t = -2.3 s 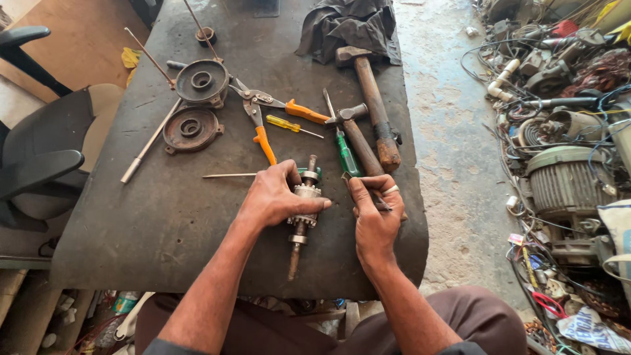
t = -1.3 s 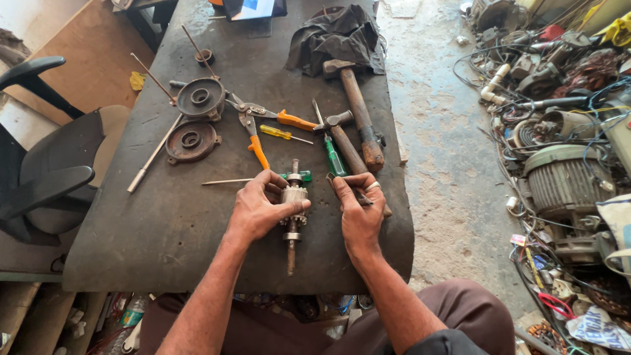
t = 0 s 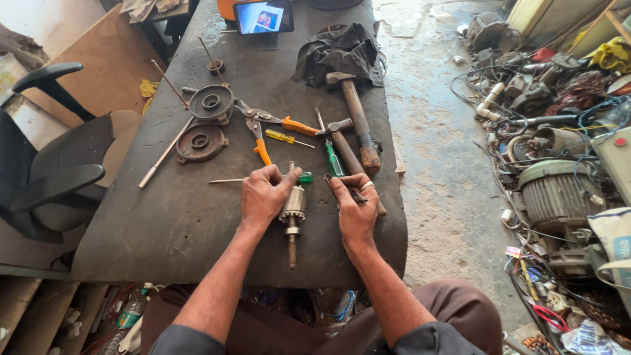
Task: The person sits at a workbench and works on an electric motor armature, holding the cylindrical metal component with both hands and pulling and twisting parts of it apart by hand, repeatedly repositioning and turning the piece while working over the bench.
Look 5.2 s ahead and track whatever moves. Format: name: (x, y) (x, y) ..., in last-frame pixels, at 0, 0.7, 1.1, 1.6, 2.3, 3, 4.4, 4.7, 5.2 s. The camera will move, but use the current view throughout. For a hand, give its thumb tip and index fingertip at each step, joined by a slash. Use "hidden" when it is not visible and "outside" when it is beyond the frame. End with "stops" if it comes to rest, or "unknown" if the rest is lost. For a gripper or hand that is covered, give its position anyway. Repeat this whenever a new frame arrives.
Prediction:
small dark piece of sandpaper: (347, 190) (294, 168) (284, 145) (305, 152) (342, 189) (337, 193) (320, 193) (315, 195) hidden
left hand: (298, 171)/(280, 187) (310, 223)/(297, 184) (306, 223)/(295, 187) (304, 225)/(294, 185) (305, 222)/(293, 184) (305, 222)/(294, 182) (308, 226)/(297, 180) (310, 227)/(298, 184) (303, 231)/(294, 184)
right hand: (335, 179)/(339, 185) (290, 167)/(296, 165) (276, 149)/(280, 140) (296, 153)/(300, 148) (330, 183)/(336, 183) (336, 200)/(331, 181) (320, 198)/(320, 194) (312, 197)/(312, 195) (306, 204)/(307, 205)

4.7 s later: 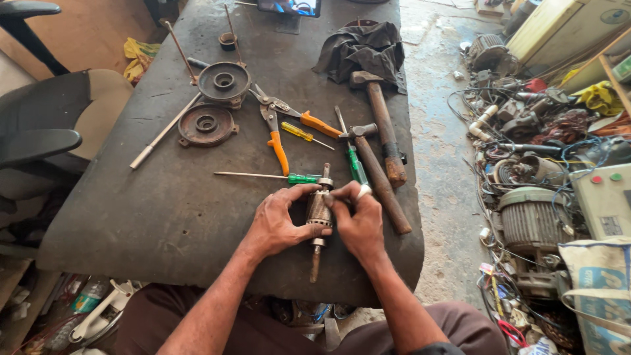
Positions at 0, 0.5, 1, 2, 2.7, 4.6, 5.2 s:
left hand: (328, 232)/(318, 185) (323, 236)/(317, 186) (321, 239)/(314, 191) (280, 182)/(259, 129) (291, 165)/(264, 118) outside (312, 238)/(311, 192)

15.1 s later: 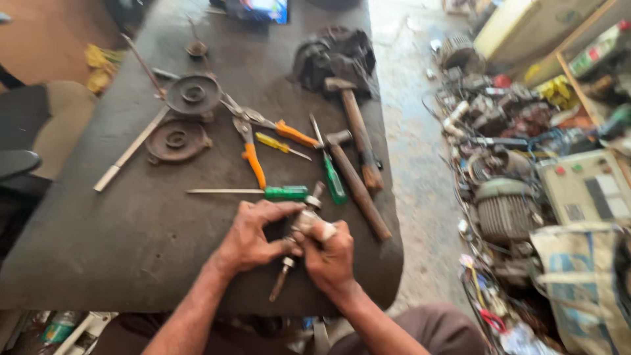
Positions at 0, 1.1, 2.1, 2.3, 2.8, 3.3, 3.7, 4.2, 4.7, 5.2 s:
right hand: (301, 226)/(303, 221) (314, 220)/(318, 223) (309, 220)/(311, 222) (305, 221)/(304, 225) (310, 213)/(315, 220) (308, 214)/(314, 219) (307, 215)/(316, 224) (309, 218)/(310, 223) (308, 228)/(304, 225) (305, 225)/(305, 224)

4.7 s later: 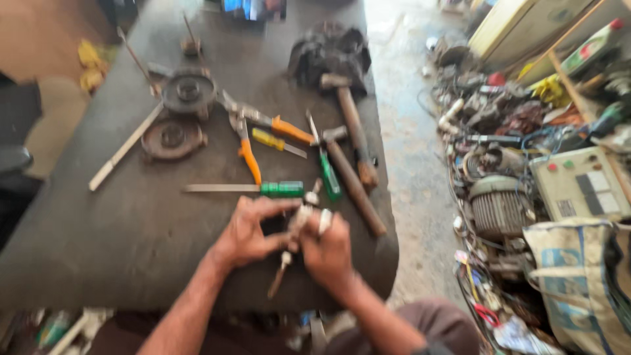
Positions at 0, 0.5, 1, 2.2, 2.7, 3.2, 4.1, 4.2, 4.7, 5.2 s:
left hand: (296, 247)/(298, 202) (294, 249)/(295, 205) (296, 247)/(296, 202) (296, 249)/(297, 204) (294, 245)/(295, 202) (295, 250)/(296, 206) (295, 250)/(295, 206) (296, 251)/(297, 204) (304, 254)/(294, 193) (315, 245)/(291, 221)
right hand: (306, 223)/(302, 220) (303, 220)/(303, 219) (313, 212)/(316, 215) (309, 220)/(306, 222) (306, 215)/(305, 217) (304, 210)/(308, 218) (317, 205)/(322, 211) (330, 201)/(335, 205) (328, 204)/(332, 209) (324, 209)/(327, 210)

